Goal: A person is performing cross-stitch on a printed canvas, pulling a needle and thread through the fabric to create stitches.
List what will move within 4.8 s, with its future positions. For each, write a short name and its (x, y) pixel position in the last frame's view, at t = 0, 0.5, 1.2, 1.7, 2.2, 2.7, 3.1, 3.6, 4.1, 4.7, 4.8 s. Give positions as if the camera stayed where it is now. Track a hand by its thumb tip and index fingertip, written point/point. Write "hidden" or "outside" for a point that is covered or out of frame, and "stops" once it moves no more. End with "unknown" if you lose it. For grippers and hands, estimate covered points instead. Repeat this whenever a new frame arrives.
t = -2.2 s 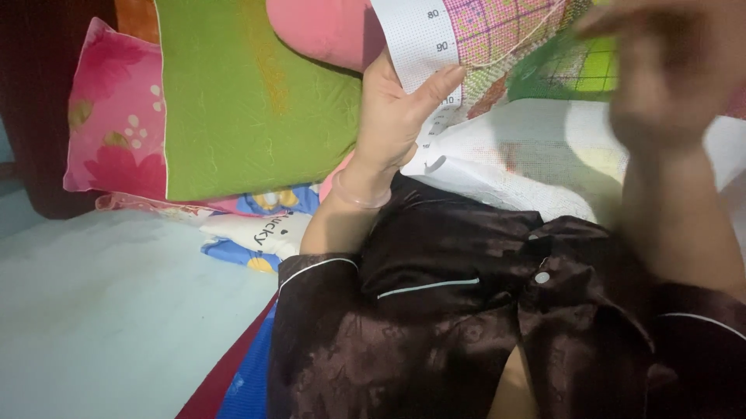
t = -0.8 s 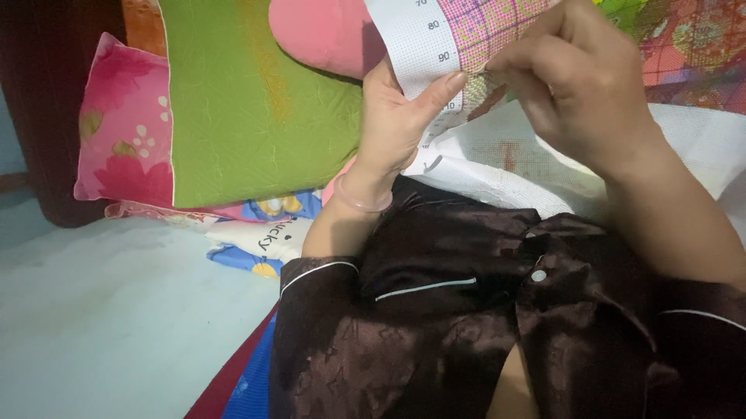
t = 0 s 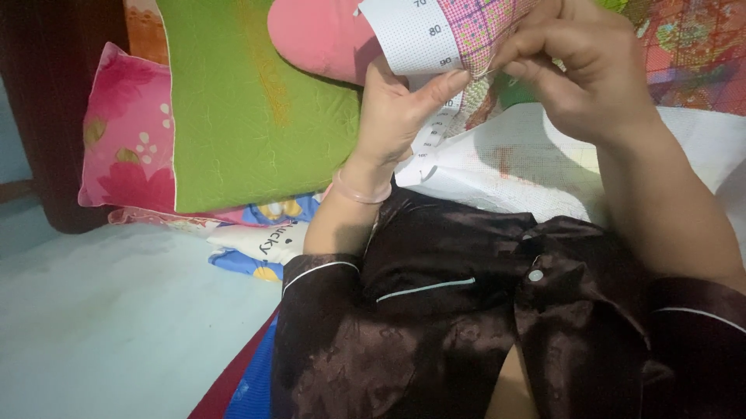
printed cross-stitch canvas: (536, 99) (606, 90) (545, 89) (553, 88) (532, 93) (527, 96) (529, 94) (564, 88) (588, 87) stops
needle with cream thread: (487, 72) (455, 60) (543, 82) (668, 59) (496, 64) (469, 64) (471, 64) (469, 77) (464, 86) stops
left hand: (467, 74)/(464, 50) (452, 71)/(445, 41) (435, 63)/(417, 30) (444, 61)/(428, 31) (447, 66)/(441, 34) (448, 68)/(441, 35) (451, 71)/(442, 39) (449, 67)/(443, 41) (452, 67)/(449, 46) stops
right hand: (501, 55)/(500, 64) (470, 63)/(457, 58) (628, 73)/(625, 77) (734, 60)/(714, 63) (529, 44)/(519, 51) (494, 62)/(482, 63) (497, 62)/(483, 63) (474, 93)/(476, 79) (469, 100)/(474, 89) stops

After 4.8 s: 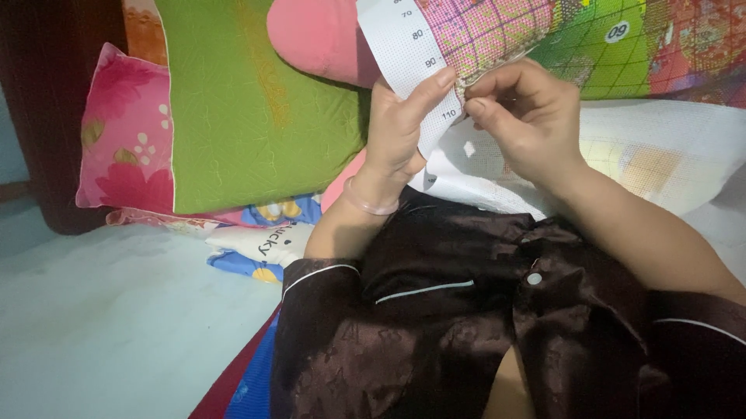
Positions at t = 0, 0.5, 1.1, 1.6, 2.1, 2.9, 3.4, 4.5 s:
printed cross-stitch canvas: (589, 91) (587, 89) (567, 91) (531, 95) (533, 109) (560, 68) (594, 40) (562, 103)
needle with cream thread: (464, 93) (460, 94) (471, 73) (478, 66) (490, 73) (360, 81) stops
left hand: (451, 74)/(451, 49) (453, 79)/(451, 49) (453, 79)/(439, 43) (463, 75)/(456, 44) (468, 80)/(462, 50) (459, 28)/(452, 4) outside (413, 97)/(400, 61)
right hand: (469, 100)/(476, 93) (469, 99)/(476, 93) (495, 68)/(488, 70) (504, 57)/(493, 62) (501, 65)/(501, 65) (553, 3)/outside (536, 178)/(498, 155) (517, 193)/(488, 182)

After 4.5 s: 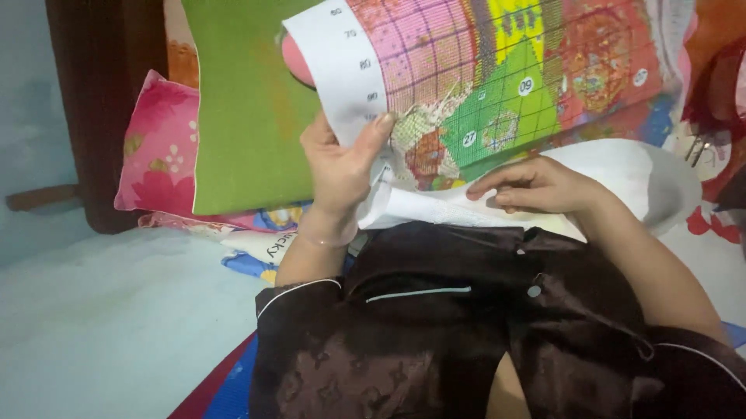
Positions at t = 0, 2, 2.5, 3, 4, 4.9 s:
printed cross-stitch canvas: (519, 122) (466, 116) (477, 127) (491, 98) (482, 89) (479, 89)
needle with cream thread: (417, 111) (417, 111) (417, 111) (417, 111) (376, 67) (404, 87)
left hand: (391, 116)/(380, 90) (346, 110)/(333, 79) (367, 94)/(357, 63) (403, 74)/(400, 55) (397, 77)/(383, 56) (395, 70)/(386, 56)
right hand: (496, 200)/(473, 192) (658, 19)/outside unknown

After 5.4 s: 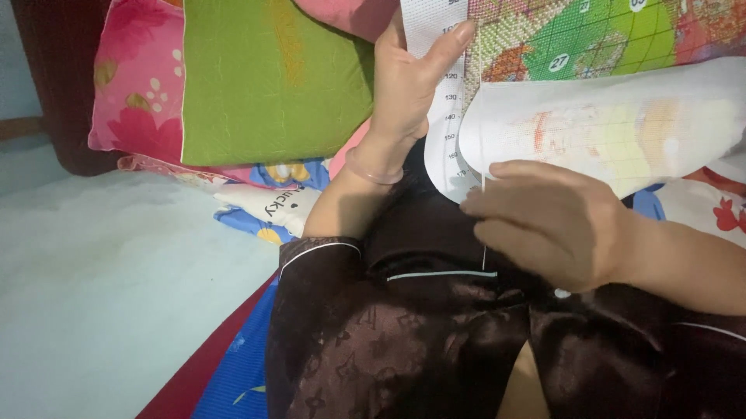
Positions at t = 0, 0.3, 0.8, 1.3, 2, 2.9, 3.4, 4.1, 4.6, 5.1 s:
printed cross-stitch canvas: (583, 72) (585, 76) (593, 77) (587, 80) (608, 65) (601, 69) (606, 67) (591, 71) (614, 67) (608, 73)
needle with cream thread: (484, 215) (492, 230) (499, 227) hidden hidden hidden hidden hidden hidden (505, 248)
green pillow: (270, 68) (270, 68) (270, 68) (270, 68) (281, 55) (175, 45) (149, 43) (172, 51) stops
left hand: (468, 31)/(459, 7) (468, 35)/(459, 12) (475, 39)/(466, 18) (453, 34)/(446, 17) (275, 110)/(283, 144) (88, 112)/(63, 132) (181, 126)/(140, 158) (395, 68)/(407, 26) (485, 25)/(485, 12) (483, 21)/outside
right hand: (490, 236)/(482, 221) (501, 257)/(490, 245) (515, 241)/(495, 243) (514, 175)/(506, 182) (488, 127)/(481, 137) (465, 139)/(465, 139) (462, 141)/(464, 140) (472, 131)/(467, 137) (489, 125)/(482, 133) (498, 224)/(484, 224)

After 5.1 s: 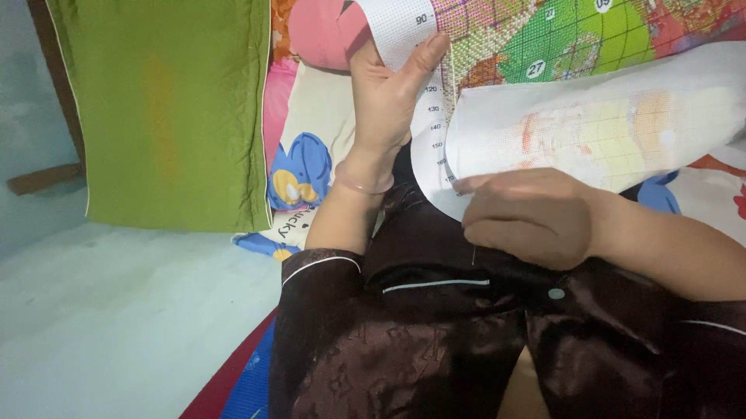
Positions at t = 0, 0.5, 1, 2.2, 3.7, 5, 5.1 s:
needle with cream thread: (473, 250) (471, 200) (514, 56) (480, 49) (503, 59) (515, 82) (510, 69)
left hand: (443, 42)/(440, 23) (447, 52)/(440, 37) (465, 53)/(456, 25) (468, 54)/(461, 27) (484, 65)/(476, 33) (474, 55)/(470, 27) (473, 56)/(469, 31)
right hand: (480, 229)/(469, 229) (499, 214)/(490, 224) (528, 42)/(521, 52) (526, 38)/(493, 42) (516, 51)/(514, 51) (531, 67)/(525, 73) (530, 58)/(518, 59)

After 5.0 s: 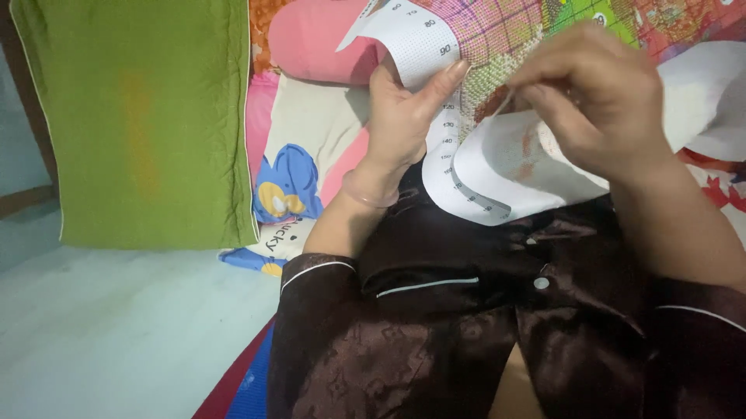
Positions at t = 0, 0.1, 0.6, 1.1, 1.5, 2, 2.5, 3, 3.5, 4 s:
printed cross-stitch canvas: (548, 91) (547, 91) (548, 92) (552, 92) (559, 91) (568, 89) stops
needle with cream thread: (507, 91) (500, 77) (480, 64) (479, 65) (481, 70) (479, 84) stops
left hand: (465, 64)/(460, 37) (464, 65)/(459, 41) (466, 68)/(462, 46) (467, 70)/(462, 41) (465, 71)/(461, 49) (453, 68)/(450, 48) (453, 70)/(451, 54) stops
right hand: (522, 76)/(517, 82) (519, 66)/(508, 68) (520, 62)/(492, 56) (531, 54)/(498, 59) (496, 69)/(496, 65) (484, 83)/(487, 80) (482, 82)/(485, 78) (481, 84)/(484, 81) (485, 78)/(485, 82) (491, 75)/(488, 76)

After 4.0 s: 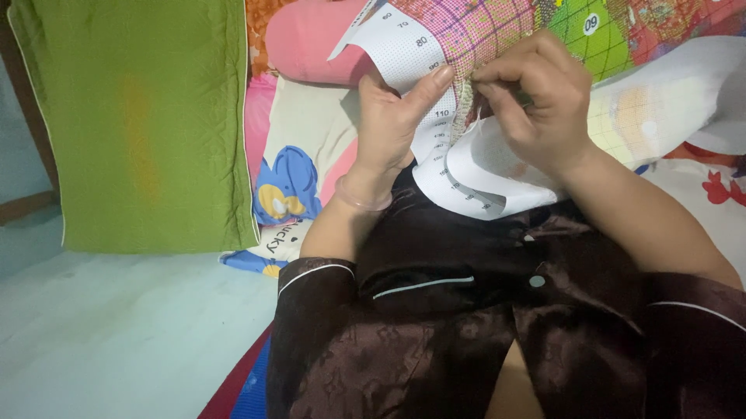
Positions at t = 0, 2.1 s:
printed cross-stitch canvas: (559, 87) (542, 90)
left hand: (451, 72)/(448, 52) (439, 69)/(424, 38)

